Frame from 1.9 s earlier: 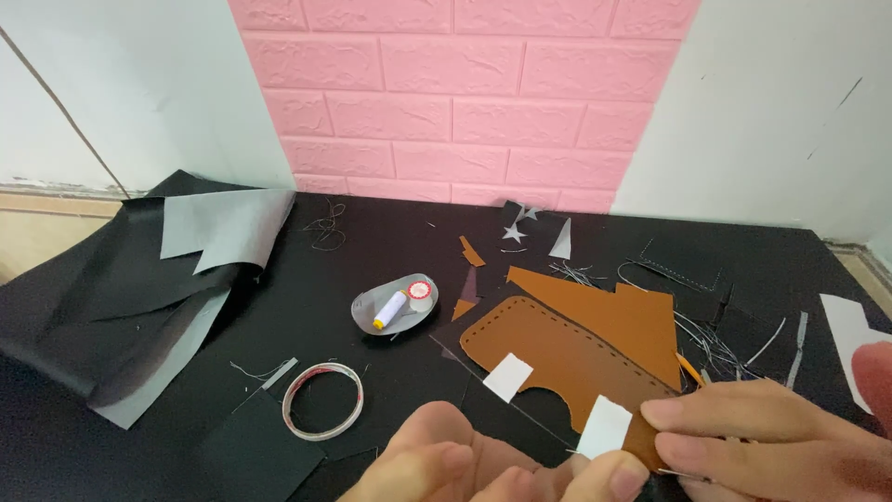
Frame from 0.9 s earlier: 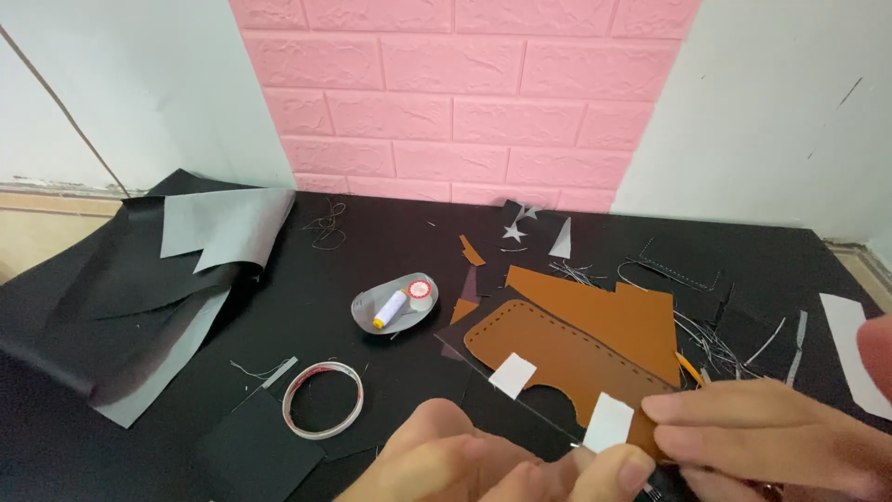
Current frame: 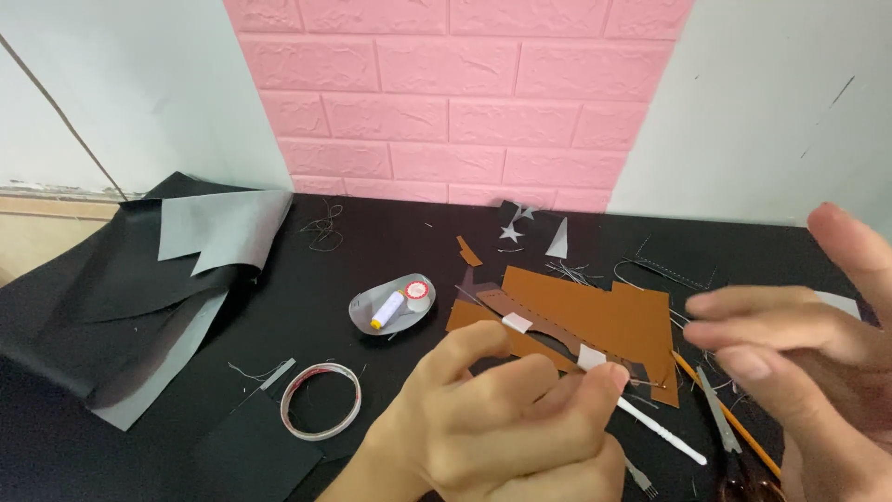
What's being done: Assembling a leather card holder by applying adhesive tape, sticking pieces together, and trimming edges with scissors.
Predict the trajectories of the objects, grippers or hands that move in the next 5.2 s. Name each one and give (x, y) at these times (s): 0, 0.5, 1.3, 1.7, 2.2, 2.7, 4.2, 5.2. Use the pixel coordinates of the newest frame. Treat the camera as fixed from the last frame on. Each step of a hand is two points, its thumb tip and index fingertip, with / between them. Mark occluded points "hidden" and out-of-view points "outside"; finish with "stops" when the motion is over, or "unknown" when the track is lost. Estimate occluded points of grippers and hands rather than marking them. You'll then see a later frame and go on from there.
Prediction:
brown and gray stitched leather card holder: (560, 332) (563, 336) (581, 356) (619, 362) (602, 398) (602, 395) (663, 356) (620, 373)
sewing needle: hidden hidden hidden hidden hidden (621, 315) (603, 350) (566, 300)
left hand: (571, 382)/(586, 443) (569, 394)/(586, 446) (549, 391)/(552, 444) (560, 359)/(561, 397) (596, 319)/(591, 327) (579, 323)/(568, 311) (558, 374)/(544, 388) (527, 324)/(519, 349)
right hand: (734, 347)/(819, 207) (663, 387)/(659, 389) (684, 340)/(678, 382) (686, 334)/(660, 370) (689, 332)/(664, 357) (625, 399)/(645, 318) (671, 318)/(685, 320) (640, 319)/(652, 328)

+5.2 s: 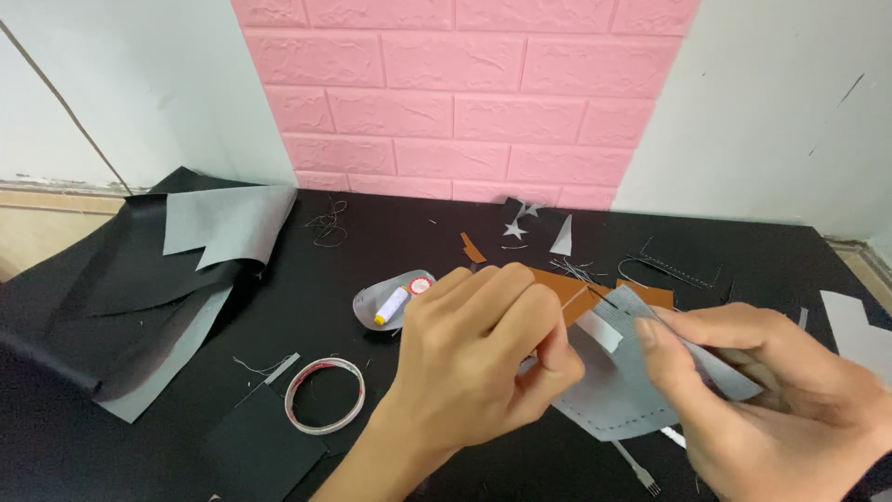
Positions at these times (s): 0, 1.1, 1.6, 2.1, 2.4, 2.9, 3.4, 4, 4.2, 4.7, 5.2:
brown and gray stitched leather card holder: (627, 370) (639, 340) (640, 340) (637, 337) (621, 324) (634, 301) (597, 311) (594, 321) (602, 316) (555, 341) (565, 323)
sewing needle: (574, 296) (622, 297) (615, 284) (616, 285) (598, 276) hidden hidden (412, 343) stops
left hand: (534, 320)/(526, 345) (589, 300)/(589, 291) (572, 284)/(581, 302) (581, 295)/(587, 294) (562, 281)/(564, 301) (404, 278)/(398, 281) (596, 301)/(554, 287) (562, 276)/(567, 302) (553, 278)/(573, 308) (547, 276)/(554, 266) (557, 296)/(568, 288)
right hand: (648, 315)/(660, 325) (660, 315)/(663, 314) (641, 303)/(637, 317) (632, 292)/(635, 310) (622, 283)/(628, 297) (666, 251)/(687, 243) (603, 285)/(618, 274) (603, 282)/(599, 275) (621, 271)/(621, 266) (600, 303)/(596, 288) (596, 298)/(591, 300)

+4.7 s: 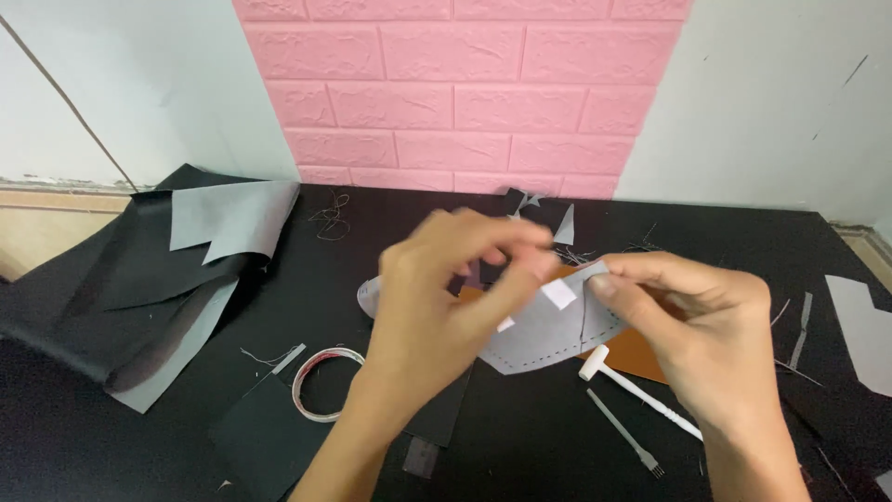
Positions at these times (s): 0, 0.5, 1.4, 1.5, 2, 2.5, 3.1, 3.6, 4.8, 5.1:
brown and gray stitched leather card holder: (552, 321) (560, 299) (522, 273) (509, 261) (491, 458) (503, 466) (503, 466) (503, 466) (506, 465) (514, 465)
sewing needle: (414, 332) (414, 332) (414, 332) (414, 332) (414, 332) (414, 332) (482, 377) (562, 431) (557, 438) (565, 426)
left hand: (543, 256)/(550, 246) (554, 277)/(564, 268) (514, 232)/(523, 231) (492, 213)/(502, 207) (516, 414)/(516, 414) (419, 347)/(403, 338) (511, 404)/(515, 412) (568, 437)/(565, 435) (529, 449)/(524, 434) (527, 437)/(538, 431)
right hand: (598, 285)/(594, 270) (593, 280)/(588, 281) (583, 286)/(580, 290) (587, 269)/(586, 277) (593, 377)/(583, 357) (614, 430)/(600, 424) (584, 457)/(569, 434) (573, 443)/(564, 430) (574, 449)/(566, 441) (581, 432)/(571, 426)

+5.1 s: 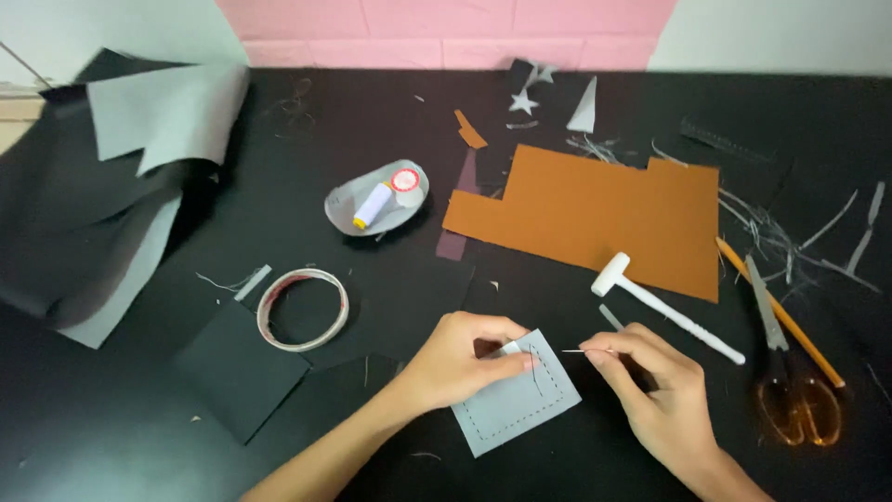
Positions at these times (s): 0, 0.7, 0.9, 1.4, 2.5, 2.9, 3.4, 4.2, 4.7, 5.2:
brown and gray stitched leather card holder: (516, 393) (515, 408) (510, 407) (512, 407) (509, 409) (508, 410) (519, 430) (554, 401) (557, 412) (551, 416)
sewing needle: (577, 350) (553, 361) (550, 362) (552, 363) (547, 368) (553, 372) (544, 378) (543, 353) (554, 357) (555, 358)
left hand: (532, 361)/(544, 353) (536, 374)/(538, 366) (533, 376)/(538, 366) (534, 375)/(543, 363) (534, 381)/(542, 338) (535, 385)/(531, 364) (531, 375)/(545, 368) (538, 362)/(539, 346) (550, 389)/(549, 380) (552, 384)/(533, 395)
right hand: (594, 354)/(583, 347) (580, 364)/(568, 362) (579, 363)/(566, 363) (581, 362)/(568, 365) (565, 376)/(557, 370) (569, 376)/(568, 385) (564, 378)/(561, 379) (577, 363)/(568, 348) (581, 381)/(577, 362) (574, 390)/(568, 371)

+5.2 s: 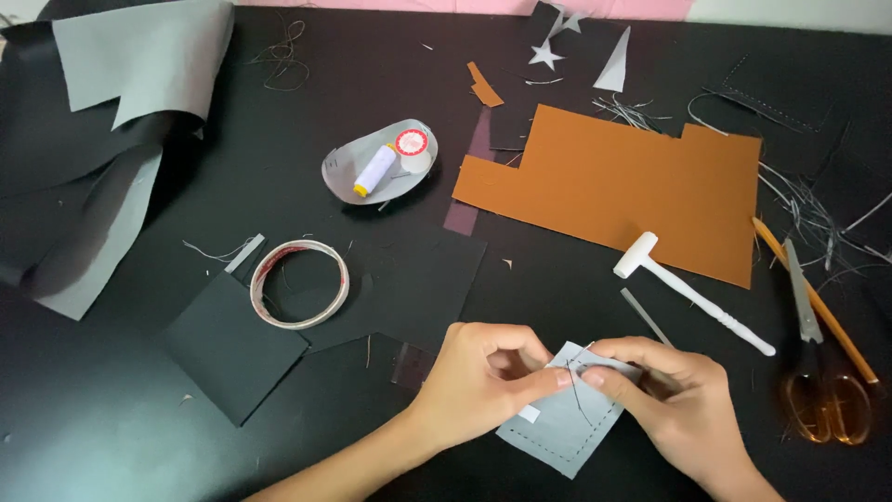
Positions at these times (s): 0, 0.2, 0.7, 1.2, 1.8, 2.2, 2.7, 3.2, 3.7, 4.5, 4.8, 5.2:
brown and gray stitched leather card holder: (569, 410) (565, 403) (576, 418) (591, 405) (598, 387) (605, 390) (576, 372) (574, 359) (555, 337) (562, 357) (568, 358) (571, 359)
scissors with amber handles: (813, 347) (813, 347) (813, 347) (813, 347) (813, 347) (813, 347) (813, 347) (854, 404) (575, 453) (570, 428) (576, 433) (580, 428)
sewing needle: (580, 353) (581, 349) (591, 353) (585, 364) (574, 359) (567, 355) (558, 350) hidden hidden hidden hidden hidden
left hand: (571, 376)/(549, 386) (570, 374)/(567, 370) (579, 378)/(577, 362) (572, 376)/(574, 380) (569, 380)/(566, 381) (566, 381)/(567, 394) (551, 364)/(546, 352) (541, 353)/(535, 345) (518, 338)/(508, 345) (525, 356)/(529, 365) (529, 358)/(534, 368) (531, 360)/(534, 371)
right hand: (591, 379)/(585, 358) (591, 380)/(593, 347) (608, 372)/(586, 386) (608, 385)/(602, 380) (642, 393)/(722, 363) (654, 397)/(746, 371) (802, 357)/(832, 345) (856, 322)/(809, 362) (538, 469)/(523, 472) (502, 458)/(512, 441) (517, 455)/(518, 428) (512, 444)/(523, 431)

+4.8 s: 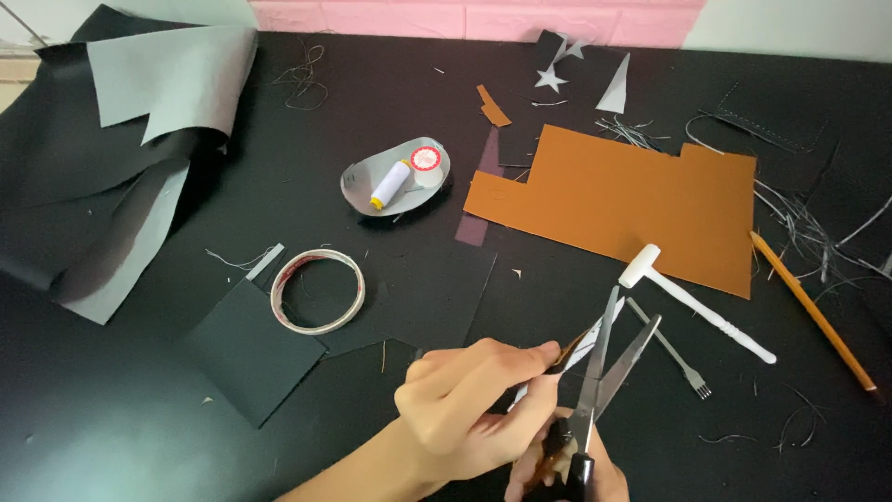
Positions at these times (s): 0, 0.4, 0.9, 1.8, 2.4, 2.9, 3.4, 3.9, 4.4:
brown and gray stitched leather card holder: (573, 350) (576, 351) (550, 344) (591, 396) (608, 395) (621, 399) (620, 393) (623, 383) (628, 383)
scissors with amber handles: (581, 425) (584, 425) (768, 356) (799, 341) stops
sewing needle: hidden hidden (539, 301) (592, 334) (589, 364) (604, 371) hidden hidden hidden
left hand: (536, 351)/(542, 359) (539, 353)/(542, 361) (532, 329)/(519, 318) (582, 372)/(583, 347) (597, 391)/(609, 379) (602, 391)/(623, 385) (593, 392)/(618, 382) (576, 387)/(605, 376) (617, 425)/(608, 377)
right hand: (523, 454)/(524, 430) (518, 446)/(528, 434) (708, 384)/(739, 350) (590, 376)/(611, 355) (590, 389)/(601, 375) (621, 391)/(609, 385) (628, 394)/(624, 383) (636, 405)/(693, 357) (644, 411)/(789, 350)

